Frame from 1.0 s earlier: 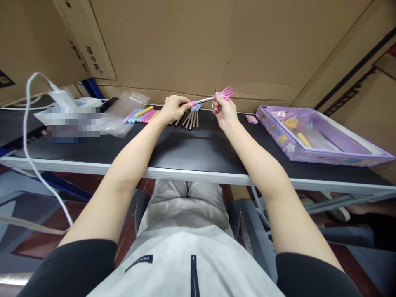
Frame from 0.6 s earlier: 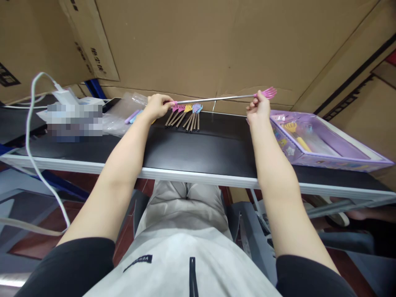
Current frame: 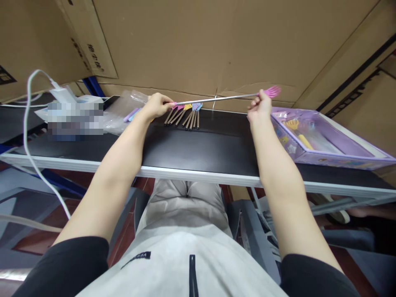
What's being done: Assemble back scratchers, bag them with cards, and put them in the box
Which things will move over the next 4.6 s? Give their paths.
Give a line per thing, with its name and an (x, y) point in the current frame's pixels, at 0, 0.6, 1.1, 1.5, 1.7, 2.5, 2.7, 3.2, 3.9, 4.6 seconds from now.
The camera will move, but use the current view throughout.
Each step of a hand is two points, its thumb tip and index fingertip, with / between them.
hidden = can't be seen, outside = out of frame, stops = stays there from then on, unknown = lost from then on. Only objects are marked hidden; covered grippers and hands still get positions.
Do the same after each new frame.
pink telescopic back scratcher: (220, 98) (206, 109) (203, 114) (210, 118) (219, 121) (225, 123) (226, 124) stops
left hand: (175, 104)/(174, 107) (197, 114)/(193, 119) (203, 118)/(197, 125) (198, 122)/(195, 127) (194, 121)/(192, 126) (194, 123)/(192, 128) (195, 123)/(192, 128) (194, 121)/(192, 127) (169, 94)/(171, 94) (131, 99)/(106, 101)
right hand: (258, 91)/(258, 95) (208, 96)/(217, 108) (200, 106)/(205, 111) (209, 109)/(209, 112) (215, 114)/(215, 115) (224, 119)/(219, 119) (225, 120)/(222, 118) (231, 122)/(231, 119) (230, 124)/(229, 122) (230, 124)/(229, 123)

